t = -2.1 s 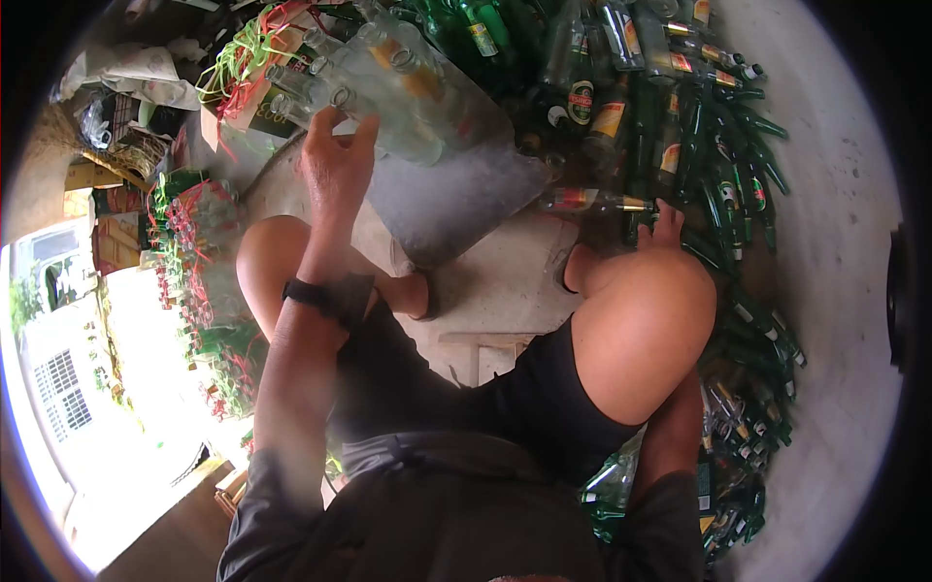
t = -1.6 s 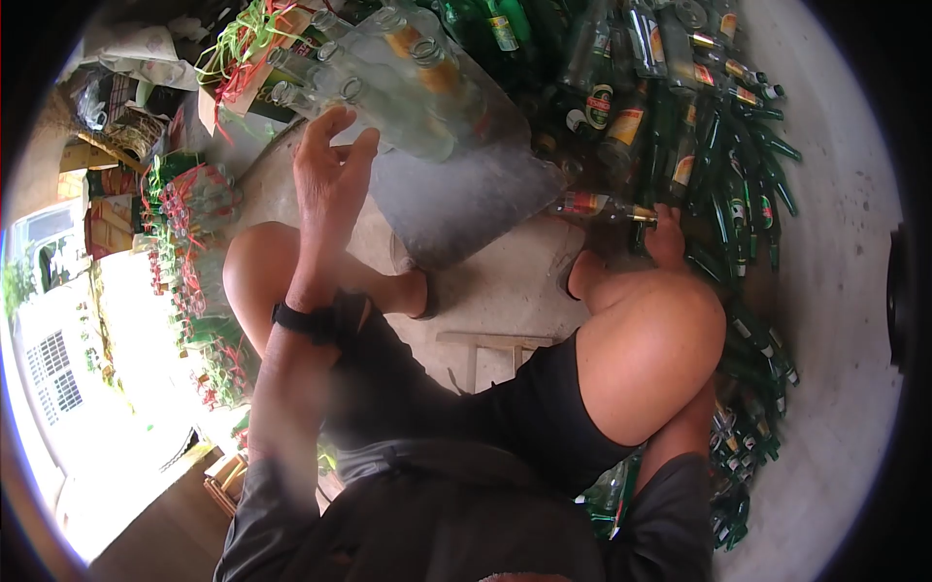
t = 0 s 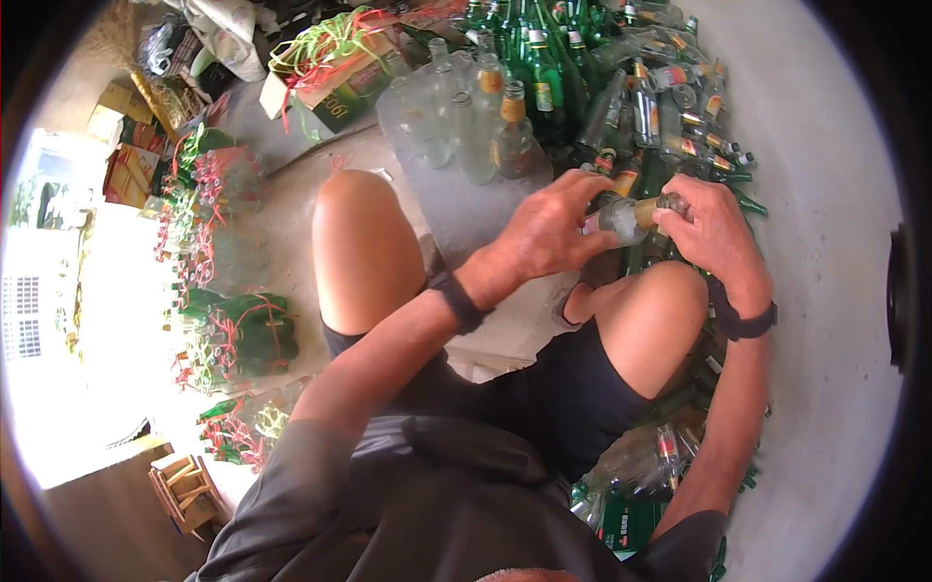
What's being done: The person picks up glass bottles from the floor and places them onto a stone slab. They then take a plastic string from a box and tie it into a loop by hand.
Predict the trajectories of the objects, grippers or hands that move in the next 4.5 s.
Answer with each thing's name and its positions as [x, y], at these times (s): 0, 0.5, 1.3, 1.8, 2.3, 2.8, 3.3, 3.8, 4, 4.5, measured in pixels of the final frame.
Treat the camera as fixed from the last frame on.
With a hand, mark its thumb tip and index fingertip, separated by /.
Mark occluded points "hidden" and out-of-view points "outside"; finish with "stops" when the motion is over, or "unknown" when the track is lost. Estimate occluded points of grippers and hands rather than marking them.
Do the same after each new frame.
clear glass bottle with gold neck foil and red label: [626, 218] [517, 203] [411, 154] [424, 144] [430, 153] stops
left hand: [610, 237]/[612, 182] [531, 209]/[513, 192] [423, 134]/[409, 128] [434, 135]/[419, 136] [417, 151]/[393, 127] [280, 201]/[310, 176] [346, 208]/[391, 191] [364, 151]/[393, 147] [356, 137]/[381, 139] [364, 101]/[377, 113]
right hand: [665, 212]/[678, 207] [577, 223]/[581, 197] [609, 290]/[609, 267] [602, 292]/[602, 268] [602, 292]/[603, 270] [638, 312]/[641, 283] [635, 337]/[635, 315] [680, 264]/[664, 257] [695, 184]/[675, 179] [582, 54]/[564, 69]

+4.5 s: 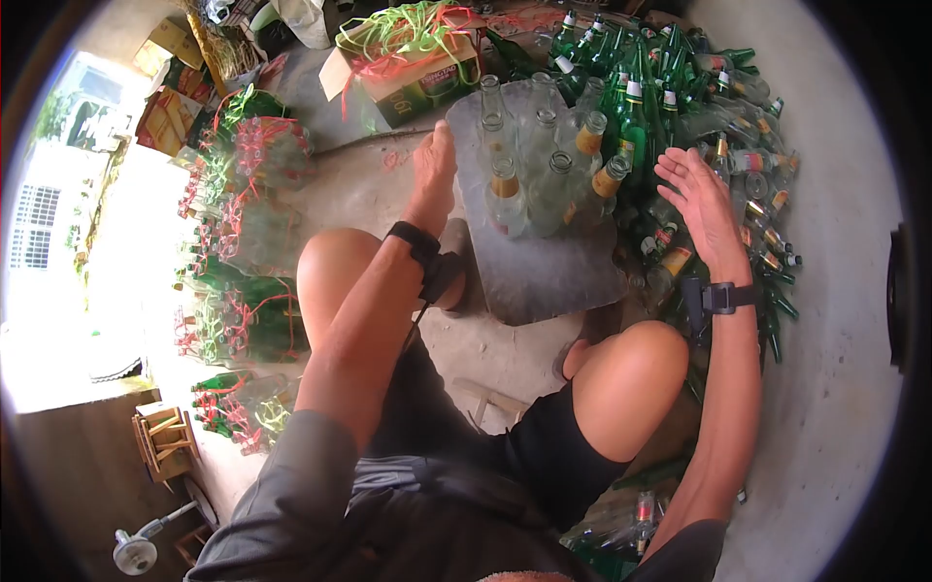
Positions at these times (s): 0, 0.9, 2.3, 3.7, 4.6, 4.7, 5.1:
clear glass bottle: hidden [630, 267] [630, 267] [644, 286] [659, 343] [661, 343] [665, 337]
left hand: [443, 121]/[451, 134] [471, 152]/[487, 150] [454, 169]/[464, 167] [471, 104]/[485, 108] [449, 108]/[460, 112] stops
right hand: [697, 150]/[668, 151] [599, 147]/[585, 144] [678, 222]/[670, 215] [634, 297]/[643, 282] [654, 350]/[669, 342] [655, 349]/[670, 340] [662, 343]/[678, 336]

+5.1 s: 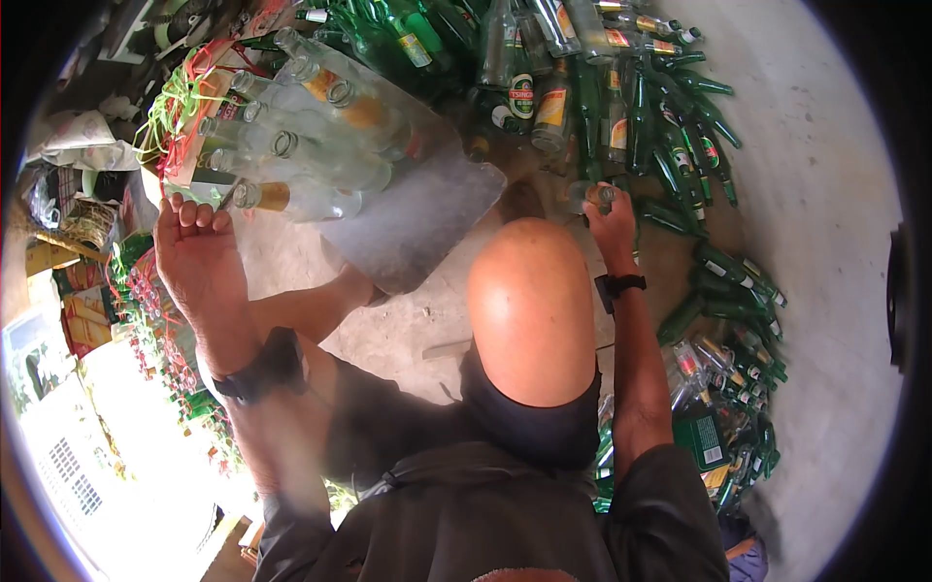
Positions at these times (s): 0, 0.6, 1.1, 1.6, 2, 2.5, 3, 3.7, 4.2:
left hand: [165, 208]/[174, 200] [168, 230]/[175, 225] [143, 378]/[153, 371] [220, 386]/[227, 373] [178, 320]/[180, 305] [178, 260]/[176, 250] [181, 196]/[177, 178] [207, 112]/[206, 91] [197, 119]/[196, 104]
right hand: [587, 204]/[601, 185] [619, 237]/[624, 222] [633, 285]/[636, 241] [532, 327]/[530, 271] [533, 316]/[534, 259] [559, 317]/[582, 248] [486, 224]/[480, 229] [488, 219]/[470, 226] unknown

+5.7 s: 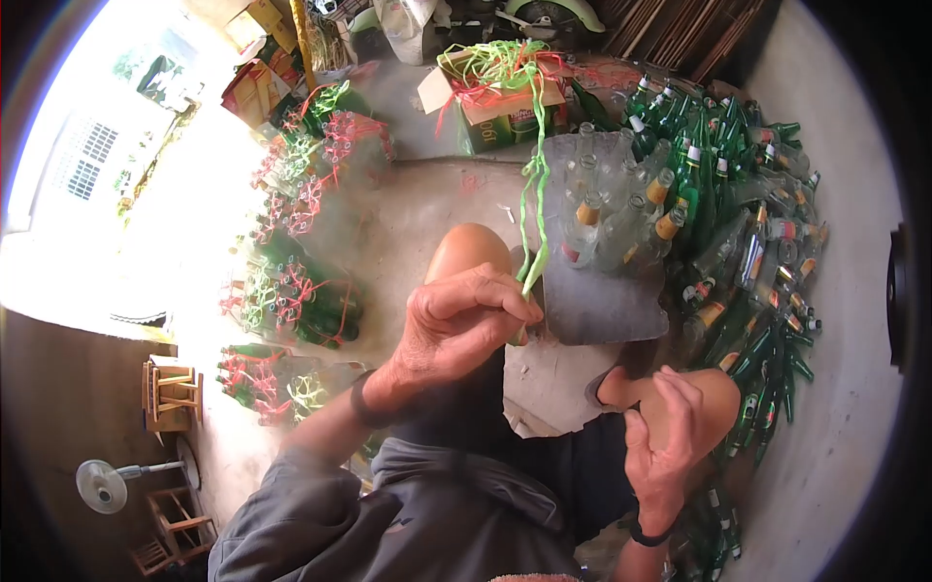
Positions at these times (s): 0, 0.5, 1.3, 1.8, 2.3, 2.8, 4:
green plastic string: [534, 233] [520, 307] [414, 358] [575, 404] [612, 410] [601, 418] [591, 412]
left hand: [509, 315]/[528, 314] [492, 365]/[495, 362] [356, 310]/[355, 304] [295, 271]/[297, 259] [413, 315]/[424, 299] [586, 420]/[596, 396] [588, 415]/[594, 418]
right hand: [636, 413]/[662, 377] [512, 431]/[519, 397] [533, 440]/[538, 435] [621, 423]/[624, 418] [667, 435]/[659, 432] [612, 456]/[616, 446] [595, 427]/[603, 423]

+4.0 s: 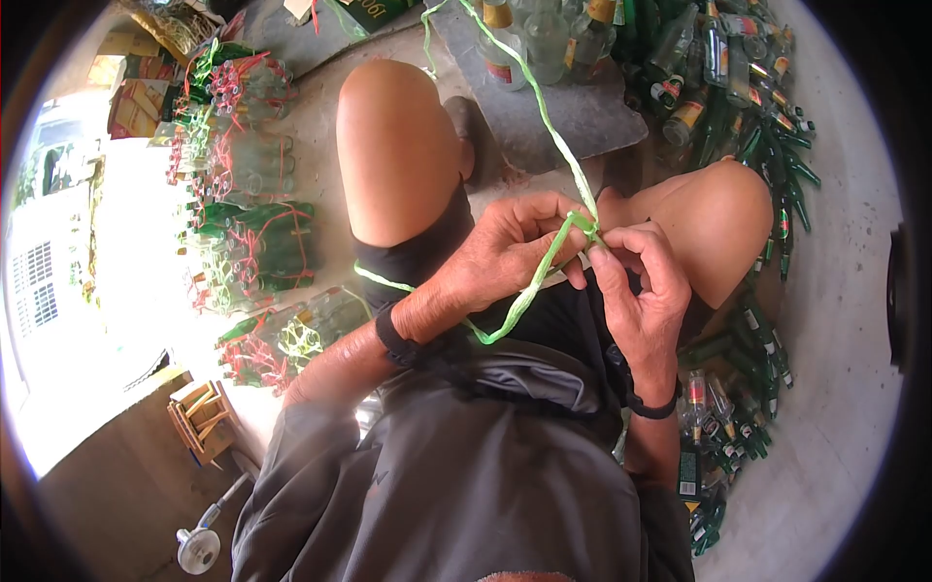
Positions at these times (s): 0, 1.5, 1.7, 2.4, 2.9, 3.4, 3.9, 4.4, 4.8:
green plastic string: [587, 228] [585, 236] [586, 239] [588, 250] [587, 247] [590, 235] stops
left hand: [585, 233]/[596, 237] [567, 239]/[565, 243] [570, 242]/[565, 241] [574, 249]/[573, 259] [576, 248]/[574, 258] [576, 240]/[577, 244] [575, 242]/[575, 245] [571, 236]/[568, 235] [571, 236]/[569, 233]
right hand: [601, 249]/[609, 240] [613, 252]/[593, 250] [615, 241]/[600, 259] [603, 233]/[600, 249] [603, 235]/[600, 235] [563, 275]/[585, 259] [587, 268]/[595, 267] [629, 273]/[621, 282] [648, 289]/[641, 294]

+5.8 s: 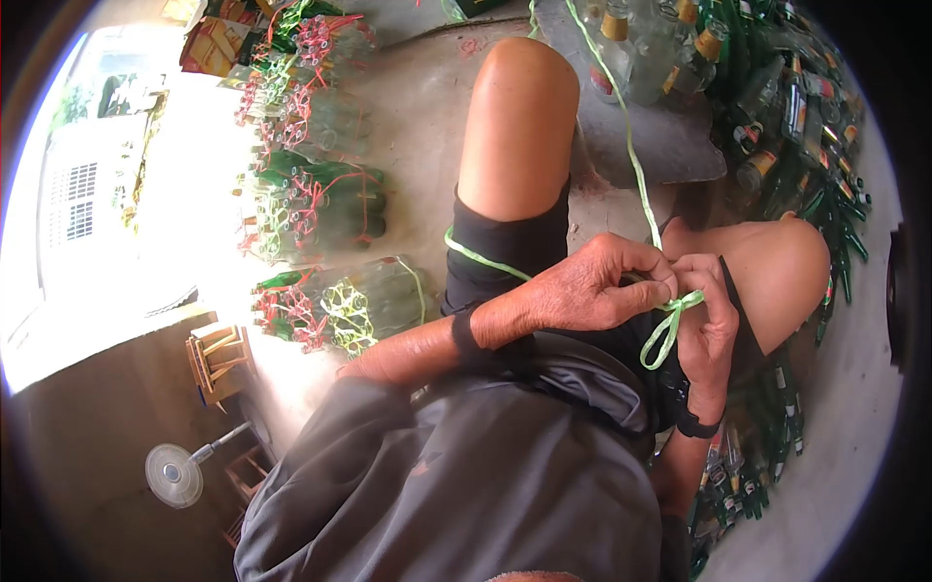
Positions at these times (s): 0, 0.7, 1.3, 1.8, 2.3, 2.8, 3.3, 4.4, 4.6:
green plastic string: [674, 306] [661, 226] [592, 115] [553, 91] [486, 69] [478, 64] [478, 65] [667, 216] [670, 224]
left hand: [666, 296]/[668, 299] [648, 210]/[655, 223] [564, 134]/[581, 117] [524, 85]/[543, 89] [450, 64]/[469, 63] [437, 68]/[461, 64] [439, 71]/[461, 65] [648, 197]/[657, 210] [659, 210]/[665, 220]
right hand: [672, 299]/[677, 285] [712, 298]/[706, 269] [767, 333]/[758, 326] [796, 370]/[790, 369] [820, 383]/[808, 393] [837, 377]/[822, 389] [842, 389]/[828, 397] [690, 246]/[692, 229] [683, 249]/[679, 249]

